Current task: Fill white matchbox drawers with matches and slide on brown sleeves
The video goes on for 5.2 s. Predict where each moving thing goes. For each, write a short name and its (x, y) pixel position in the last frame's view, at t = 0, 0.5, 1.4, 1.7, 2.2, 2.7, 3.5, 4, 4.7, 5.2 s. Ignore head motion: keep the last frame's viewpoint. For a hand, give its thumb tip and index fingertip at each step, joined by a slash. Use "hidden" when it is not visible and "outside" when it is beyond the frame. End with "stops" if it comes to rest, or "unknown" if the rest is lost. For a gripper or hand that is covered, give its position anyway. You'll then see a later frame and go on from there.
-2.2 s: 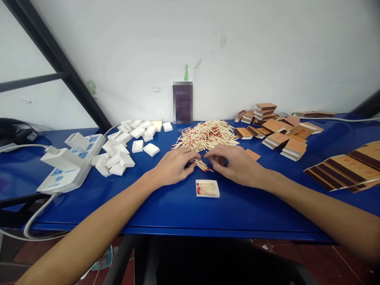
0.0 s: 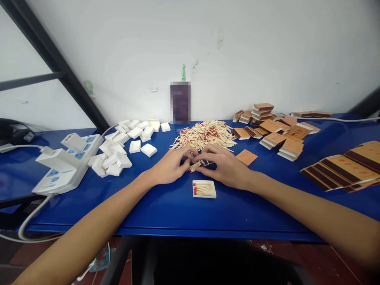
left hand: (190, 162)/(198, 159) (194, 168)/(197, 167) (190, 172)/(193, 166) (189, 167)/(192, 167) (189, 166)/(192, 168) (188, 166)/(193, 168) (189, 164)/(192, 165) (188, 164)/(190, 165) (194, 155)/(193, 158) (194, 159)/(193, 162)
right hand: (198, 168)/(194, 164) (206, 163)/(203, 163) (201, 170)/(197, 171) (202, 169)/(197, 170) (204, 170)/(198, 172) (203, 171)/(200, 173) (203, 171)/(198, 172) (205, 165)/(201, 167) (202, 157)/(200, 156) (205, 160)/(204, 162)

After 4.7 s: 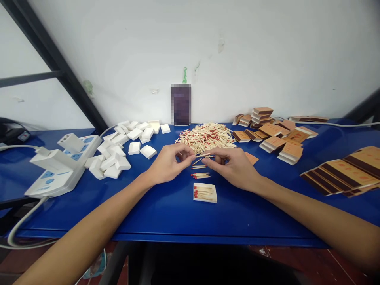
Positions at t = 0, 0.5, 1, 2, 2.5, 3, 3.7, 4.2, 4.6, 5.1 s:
small bunch of red-tipped matches: (201, 175) (201, 175) (201, 175) (201, 175) (201, 175) (199, 174) (201, 168) (201, 168) (201, 168) (203, 188)
left hand: (195, 157)/(194, 160) (195, 161)/(193, 164) (189, 163)/(188, 164) (193, 157)/(198, 156) (194, 156)/(200, 155) (200, 175)/(199, 164) (198, 172)/(196, 170) (197, 171)/(197, 169) (197, 170)/(195, 170) (202, 196)/(201, 186)
right hand: (203, 159)/(201, 159) (206, 162)/(204, 165) (208, 165)/(206, 168) (217, 163)/(218, 164) (210, 162)/(210, 166) (204, 175)/(193, 166) (201, 170)/(197, 171) (203, 170)/(197, 170) (203, 170)/(198, 170) (209, 189)/(207, 193)

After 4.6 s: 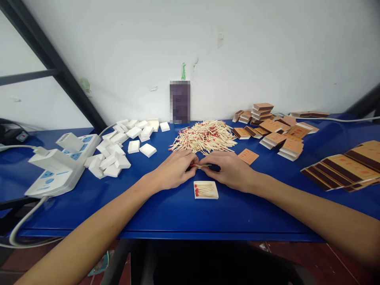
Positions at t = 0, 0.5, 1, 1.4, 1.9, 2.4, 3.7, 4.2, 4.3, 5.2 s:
white matchbox drawer: (206, 190) (206, 190) (205, 186) (205, 186) (199, 188) (201, 179) (201, 173) (200, 171) (200, 172) (205, 181)
small bunch of red-tipped matches: (201, 165) (204, 185) (201, 183) (201, 186) (201, 186) (200, 178) (201, 172) (200, 171) (201, 172) hidden
left hand: (197, 168)/(195, 168) (202, 193)/(201, 183) (202, 192)/(200, 175) (199, 170)/(195, 166) (195, 169)/(190, 170) (191, 161)/(188, 164) (197, 181)/(205, 165) (196, 179)/(201, 170) (196, 180)/(200, 173) (200, 191)/(201, 180)
right hand: (203, 167)/(198, 168) (209, 186)/(208, 190) (207, 188)/(206, 190) (215, 181)/(216, 183) (206, 193)/(210, 190) (208, 183)/(210, 184) (213, 178)/(213, 181) (209, 174)/(208, 176) (209, 177)/(208, 179) (210, 159)/(210, 159)

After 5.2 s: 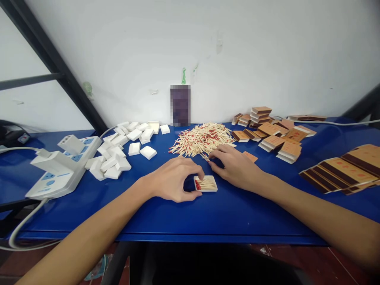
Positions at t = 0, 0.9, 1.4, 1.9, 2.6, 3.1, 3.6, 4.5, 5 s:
left hand: (200, 194)/(201, 182) (196, 167)/(200, 164) (192, 169)/(197, 170) (194, 170)/(192, 173) (192, 165)/(201, 168) (195, 167)/(200, 166) (188, 154)/(186, 159) (185, 160)/(180, 162) (183, 161)/(189, 161)
right hand: (210, 162)/(210, 161) (212, 161)/(206, 163) (212, 156)/(208, 158) (209, 159)/(205, 161) (214, 159)/(209, 162) (216, 156)/(212, 156) (219, 156)/(216, 155) (213, 165)/(207, 166) (208, 163)/(204, 165)

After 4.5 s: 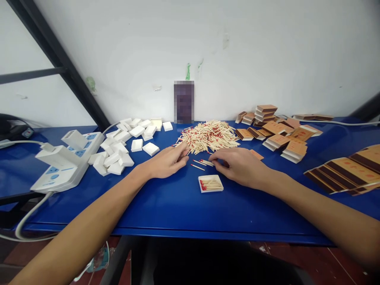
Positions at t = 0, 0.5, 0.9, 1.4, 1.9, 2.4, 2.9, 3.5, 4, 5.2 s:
small bunch of red-tipped matches: (204, 163) (202, 162) (200, 163) (203, 168) (207, 171) stops
left hand: (188, 157)/(183, 158) (185, 158)/(191, 159) (191, 166)/(194, 159) (198, 169)/(195, 169) (193, 157)/(195, 152) (195, 160)/(201, 155) (195, 162)/(203, 155) (194, 160)/(201, 157) (194, 162)/(202, 157) (194, 161)/(202, 150)
right hand: (216, 162)/(210, 164) (211, 160)/(207, 162) (207, 163)/(204, 165) (215, 154)/(209, 156) (214, 158)/(206, 159) (212, 161)/(206, 164) (217, 158)/(210, 156) (211, 158)/(202, 156) (208, 159)/(203, 159) (212, 157)/(205, 161)

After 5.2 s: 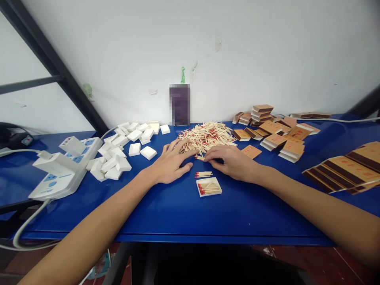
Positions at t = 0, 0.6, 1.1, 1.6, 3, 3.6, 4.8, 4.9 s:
left hand: (192, 164)/(199, 153) (189, 165)/(193, 165) (189, 165)/(192, 167) (190, 168)/(195, 168) (193, 166)/(198, 166) (200, 173)/(200, 170) (199, 169)/(196, 170) (200, 169)/(196, 169)
right hand: (209, 159)/(202, 164) (206, 164)/(202, 168) (210, 164)/(207, 166) (207, 165)/(205, 167) (206, 167)/(206, 168) (206, 176)/(204, 170) (205, 168)/(202, 171) (205, 168)/(202, 172)

